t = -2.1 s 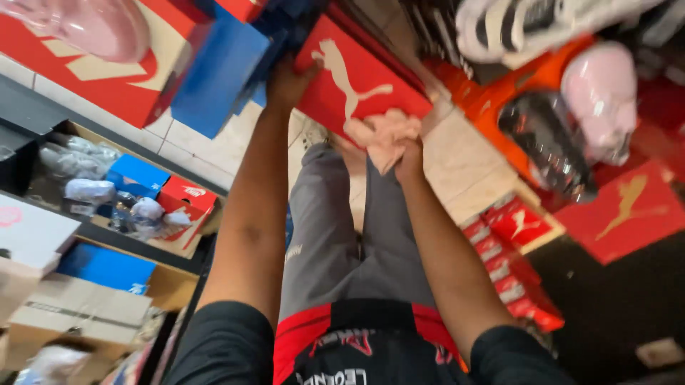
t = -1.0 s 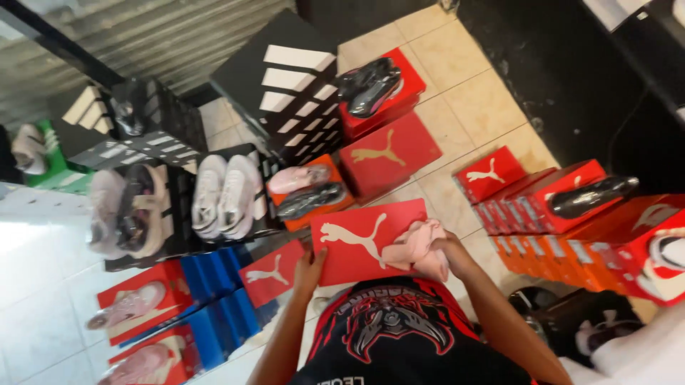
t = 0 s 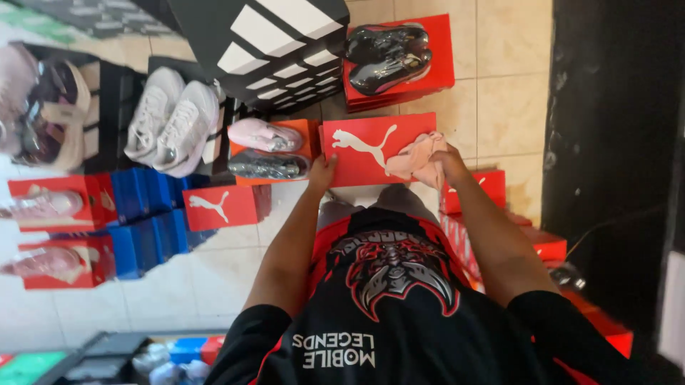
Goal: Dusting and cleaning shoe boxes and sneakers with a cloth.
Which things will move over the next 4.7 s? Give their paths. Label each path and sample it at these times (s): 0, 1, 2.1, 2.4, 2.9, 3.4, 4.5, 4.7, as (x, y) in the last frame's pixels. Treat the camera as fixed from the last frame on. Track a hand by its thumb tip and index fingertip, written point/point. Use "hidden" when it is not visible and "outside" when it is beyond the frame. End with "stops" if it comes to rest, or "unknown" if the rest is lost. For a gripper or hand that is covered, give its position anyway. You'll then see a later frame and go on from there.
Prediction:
red Puma shoe box with white logo: (380, 150) (413, 132) (404, 114) (394, 125) (394, 127) (395, 126) (395, 115) (397, 113)
pink cloth: (418, 159) (369, 102) (375, 94) (411, 110) (392, 102) (372, 100) (401, 86) (375, 87)
left hand: (340, 153)/(332, 153) (361, 149)/(356, 144) (356, 136)/(351, 130) (367, 120)/(340, 109) (355, 113)/(339, 107) (350, 112)/(337, 105) (346, 104)/(332, 99) (346, 105)/(332, 98)
right hand: (425, 157)/(424, 141) (362, 141)/(357, 114) (368, 118)/(366, 92) (388, 118)/(391, 87) (379, 112)/(362, 84) (364, 109)/(341, 87) (387, 98)/(369, 80) (366, 97)/(345, 79)

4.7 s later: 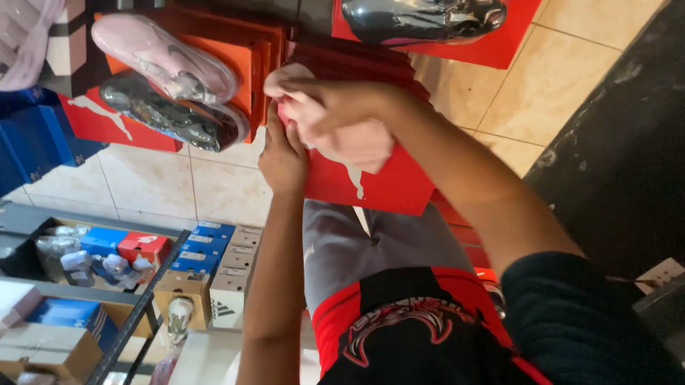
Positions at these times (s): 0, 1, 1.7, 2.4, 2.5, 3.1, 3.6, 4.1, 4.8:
red Puma shoe box with white logo: (361, 160) (356, 161) (347, 166) (352, 161) (355, 159) (350, 151) (335, 149) (336, 150) (378, 156)
pink cloth: (337, 126) (436, 158) (394, 151) (319, 143) (351, 162) (406, 173) (390, 215) (396, 212) (435, 228)
left hand: (290, 130)/(271, 107) (287, 125)/(269, 105) (254, 164)/(247, 119) (261, 154)/(259, 121) (258, 156)/(262, 120) (273, 129)/(251, 101) (278, 123)/(242, 101) (282, 124)/(246, 102) (318, 141)/(290, 112)
right hand: (319, 148)/(294, 92) (408, 141)/(423, 116) (365, 142)/(392, 114) (287, 168)/(304, 131) (317, 185)/(328, 154) (341, 181)/(390, 151) (383, 196)/(400, 173) (398, 187)/(408, 165) (439, 207)/(440, 199)

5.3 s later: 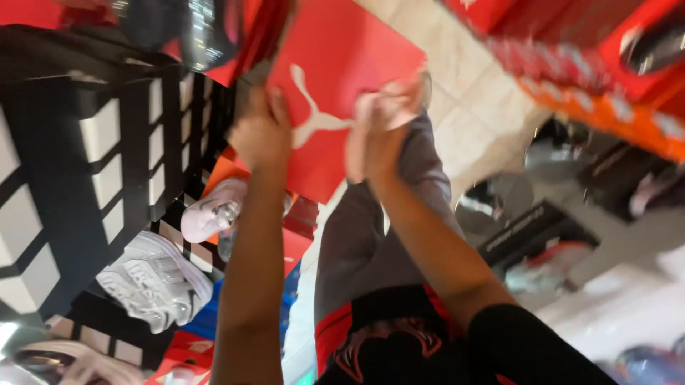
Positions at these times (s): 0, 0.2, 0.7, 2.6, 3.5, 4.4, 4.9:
red Puma shoe box with white logo: (334, 96) (345, 95) (342, 91) (339, 89) (251, 153) (260, 146) (254, 150)
pink cloth: (380, 123) (366, 160) (358, 159) (323, 215) (131, 279) (161, 192) (164, 194)
left hand: (280, 96)/(266, 98) (285, 90)/(274, 101) (279, 93)/(269, 103) (279, 72)/(267, 82) (168, 288)/(157, 273) (160, 201)/(183, 177) (161, 198)/(187, 177)
right hand: (409, 106)/(398, 103) (365, 142)/(356, 159) (356, 136)/(362, 121) (319, 187)/(332, 173) (251, 162)/(216, 119) (260, 157)/(224, 111) (258, 159)/(220, 113)

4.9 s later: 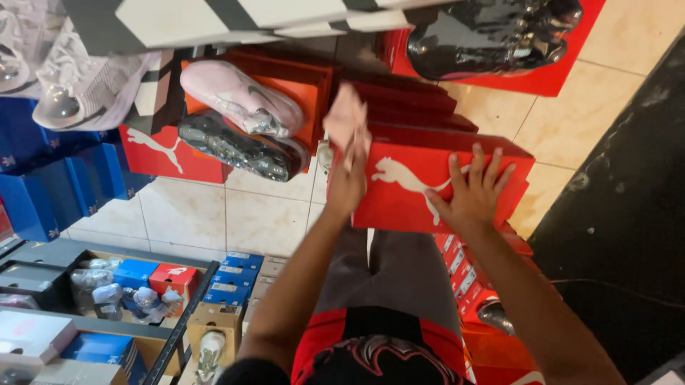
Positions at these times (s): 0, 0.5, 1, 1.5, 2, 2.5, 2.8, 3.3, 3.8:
red Puma shoe box with white logo: (437, 184) (428, 162) (400, 171) (403, 178) (417, 183) (421, 194) (432, 194) (454, 192) (458, 177)
pink cloth: (348, 126) (337, 123) (400, 160) (410, 169) (394, 172) (491, 191) (515, 175) (573, 189) (524, 117)
left hand: (364, 141)/(364, 131) (347, 160)/(347, 137) (338, 180)/(322, 170) (338, 178)/(332, 174) (347, 176)/(343, 173) (353, 178)/(349, 172) (366, 173)/(359, 172) (385, 146)/(374, 172) (399, 66)/(403, 33)
right hand: (425, 186)/(453, 147) (427, 175)/(443, 137) (382, 185)/(383, 136) (384, 169)/(365, 130) (377, 170)/(358, 125) (499, 177)/(492, 159) (527, 179)/(536, 174) (568, 203)/(574, 189) (489, 141)/(516, 109)

